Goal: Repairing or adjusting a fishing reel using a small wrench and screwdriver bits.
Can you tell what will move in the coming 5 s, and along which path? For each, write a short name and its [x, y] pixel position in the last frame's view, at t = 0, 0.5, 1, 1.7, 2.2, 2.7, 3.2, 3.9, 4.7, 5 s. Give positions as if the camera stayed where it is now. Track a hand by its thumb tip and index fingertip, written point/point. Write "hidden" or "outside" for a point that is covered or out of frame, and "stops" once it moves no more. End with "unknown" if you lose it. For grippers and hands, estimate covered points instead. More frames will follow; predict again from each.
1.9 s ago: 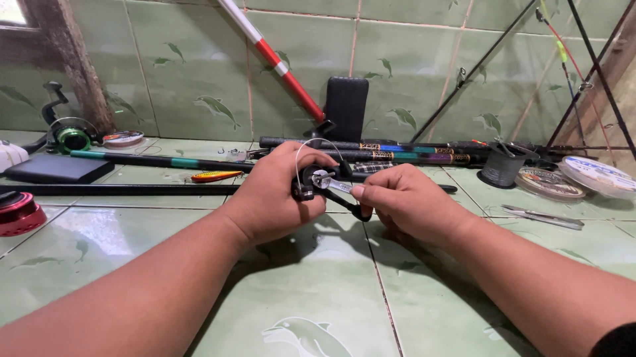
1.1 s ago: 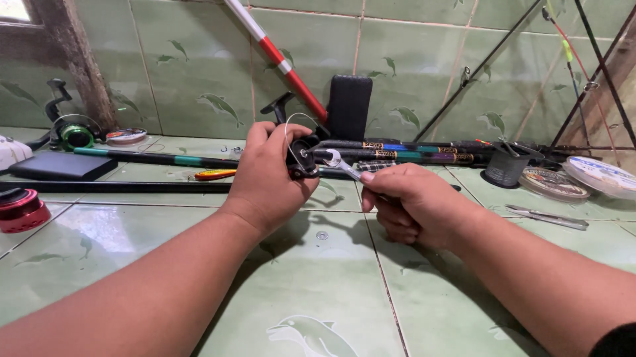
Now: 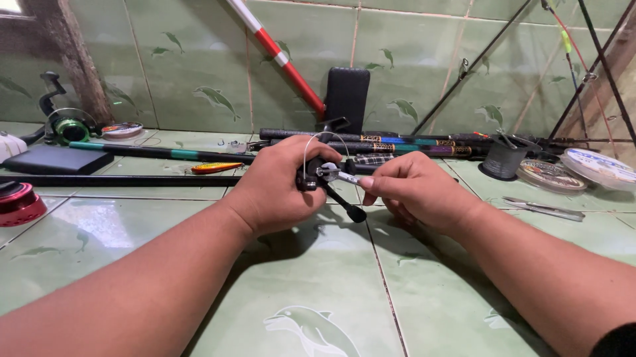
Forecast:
black spinning reel: [314, 173] [318, 177] [315, 171] [300, 139] [291, 140] [309, 152] [337, 170] [339, 175] stops
small silver wrench: [358, 180] [358, 182] [358, 178] [348, 180] [381, 181] [379, 191] hidden hidden hidden hidden
left hand: [319, 189]/[339, 161] [317, 193]/[341, 164] [316, 187]/[336, 158] [314, 158]/[310, 119] [307, 156]/[288, 127] [316, 171]/[310, 143] [342, 189]/[340, 155] [345, 196]/[345, 162] stops
right hand: [366, 185]/[367, 201] [366, 185]/[367, 198] [366, 184]/[366, 203] [349, 177]/[351, 215] [390, 187]/[393, 195] [384, 199]/[394, 197] [353, 177]/[349, 161] [353, 178]/[356, 173] [350, 177]/[356, 176] [354, 179]/[356, 170]

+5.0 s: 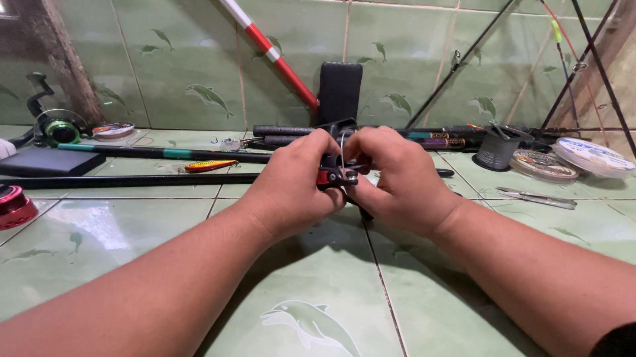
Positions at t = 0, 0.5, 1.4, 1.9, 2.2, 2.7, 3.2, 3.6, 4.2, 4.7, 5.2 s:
black spinning reel: [332, 168] [328, 168] [332, 167] [331, 163] [332, 167] [339, 168] [342, 167] [342, 166] [299, 152] [298, 152] [313, 163]
small silver wrench: hidden hidden hidden hidden hidden hidden hidden hidden [370, 186] [379, 158] [361, 167]
left hand: [334, 187]/[337, 155] [335, 188]/[334, 158] [337, 185]/[335, 160] [334, 179]/[332, 151] [333, 185]/[334, 151] [333, 184]/[337, 149] [346, 167]/[341, 148] [352, 167]/[341, 149] [309, 167]/[294, 141] [309, 167]/[297, 142] [322, 182]/[318, 151]
right hand: [345, 173]/[347, 164] [347, 170]/[350, 171] [348, 169]/[347, 167] [348, 163]/[345, 160] [346, 166]/[351, 165] [355, 167]/[351, 169] [355, 161]/[350, 164] [353, 162]/[353, 168] [378, 187]/[380, 178] [391, 165]/[386, 176] [370, 165]/[372, 177]

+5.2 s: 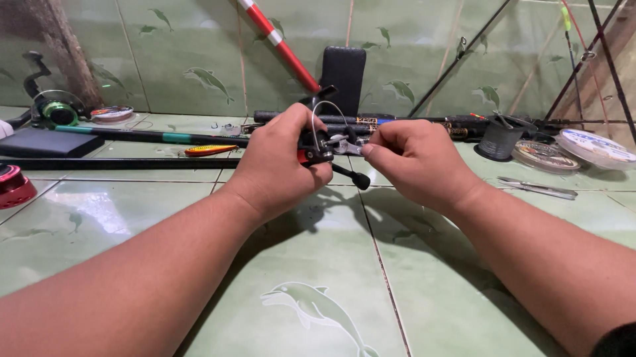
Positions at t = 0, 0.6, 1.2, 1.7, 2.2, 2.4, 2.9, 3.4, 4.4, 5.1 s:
black spinning reel: [314, 146] [319, 159] [317, 150] [317, 143] [316, 141] [315, 138] [300, 130] [308, 131] [312, 136] [348, 123]
small silver wrench: [363, 151] [358, 157] [356, 150] [351, 148] [350, 149] [352, 149] [380, 142] [382, 153] [387, 180] [387, 180]
left hand: [323, 166]/[320, 134] [325, 178]/[332, 144] [322, 166]/[329, 132] [318, 157]/[324, 123] [317, 154]/[322, 121] [316, 152]/[322, 120] [311, 145]/[303, 118] [319, 146]/[306, 124] [295, 113]/[298, 118] [283, 142]/[289, 148]
right hand: [372, 149]/[374, 162] [370, 153]/[375, 158] [367, 150]/[372, 161] [359, 149]/[366, 165] [357, 146]/[365, 167] [355, 146]/[363, 168] [381, 136]/[387, 153] [375, 177]/[383, 178] [371, 150]/[368, 135] [375, 149]/[376, 132]

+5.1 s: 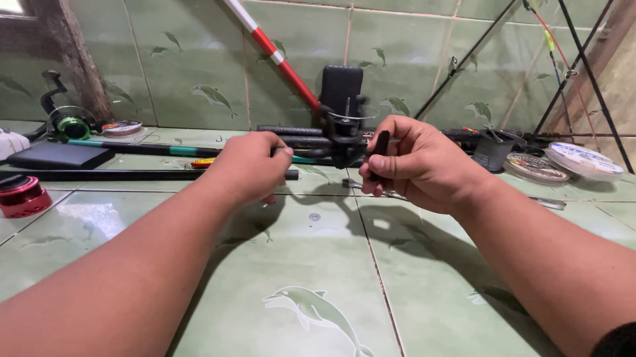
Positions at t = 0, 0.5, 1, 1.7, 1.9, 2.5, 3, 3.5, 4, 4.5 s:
black spinning reel: [345, 139] [340, 145] [350, 139] [342, 148] [343, 146] [347, 145] [347, 142] [352, 139] [362, 151] [377, 157]
left hand: [283, 156]/[289, 162] [298, 145]/[298, 157] [312, 178]/[314, 193] [296, 127]/[295, 148] [277, 180]/[271, 187] [287, 201]/[284, 207] [287, 191]/[282, 197] [292, 188]/[280, 192] [271, 166]/[277, 172] [313, 216]/[312, 211]
right hand: [369, 163]/[370, 148] [354, 175]/[360, 162] [369, 161]/[371, 148] [363, 169]/[365, 157] [366, 162]/[368, 152] [370, 154]/[369, 145] [371, 152]/[373, 143] [381, 136]/[381, 130] [411, 118]/[403, 125] [424, 107]/[417, 134]

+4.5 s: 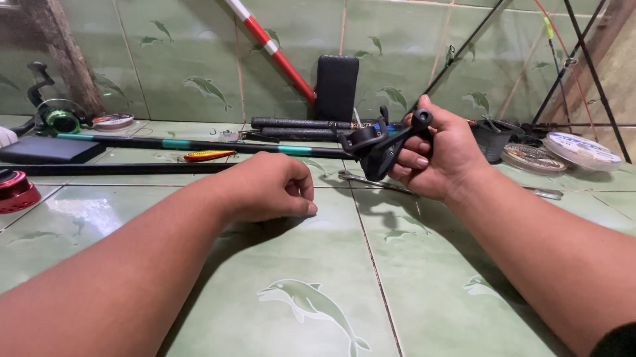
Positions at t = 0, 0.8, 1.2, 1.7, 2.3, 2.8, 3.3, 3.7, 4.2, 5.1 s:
black spinning reel: [374, 148] [361, 186] [352, 194] [353, 198] [357, 197] [356, 197] [326, 179] [313, 166] [279, 163] [199, 166]
red reel spool: [15, 190] [15, 190] [15, 190] [15, 190] [15, 190] [15, 190] [15, 190] [15, 190] [15, 190] outside
tiny metal washer: [311, 213] [302, 161] [313, 153] [317, 163] [322, 165] [331, 179] hidden hidden hidden hidden
left hand: [309, 208]/[308, 204] [292, 164]/[295, 167] [306, 155]/[312, 160] [311, 168]/[314, 172] [314, 163]/[318, 169] [323, 176]/[327, 180] [293, 144]/[297, 149] [293, 146]/[294, 134] [194, 187]/[195, 176] outside
right hand: [421, 96]/[415, 124] [394, 117]/[389, 147] [382, 121]/[383, 151] [381, 126]/[385, 156] [379, 124]/[384, 152] [376, 119]/[381, 149] [370, 119]/[365, 156] [357, 133]/[357, 160] [314, 158]/[306, 180] [225, 176]/[216, 192]

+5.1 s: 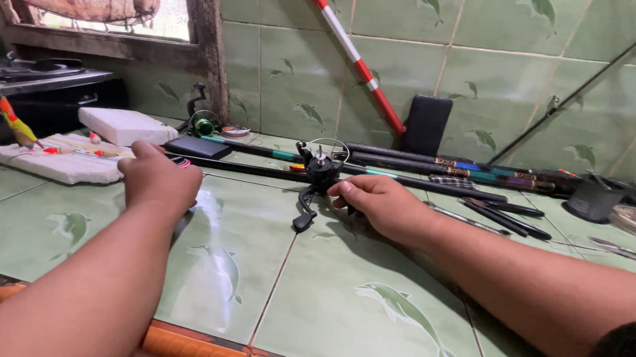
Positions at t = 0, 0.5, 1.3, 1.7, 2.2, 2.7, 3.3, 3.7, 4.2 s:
black spinning reel: [322, 174] [335, 174] [435, 184] [435, 184] [432, 190] [433, 189] [437, 181] [452, 177] [452, 177]
red reel spool: [182, 166] [189, 166] [417, 147] [419, 155] [422, 164] [416, 159] [406, 151] [426, 183] [424, 184]
left hand: [182, 172]/[158, 157] [194, 171]/[189, 159] [417, 146]/[427, 126] [421, 157]/[428, 134] [425, 167]/[431, 143] [416, 160]/[422, 139] [388, 147]/[407, 131] [409, 176]/[436, 163] [406, 177]/[435, 163]
right hand: [342, 184]/[328, 196] [354, 192]/[337, 200] [425, 208]/[420, 225] [427, 211]/[424, 224] [422, 216]/[416, 227] [421, 218]/[415, 228] [447, 205]/[447, 202] [437, 206]/[445, 169] [464, 189]/[457, 187]

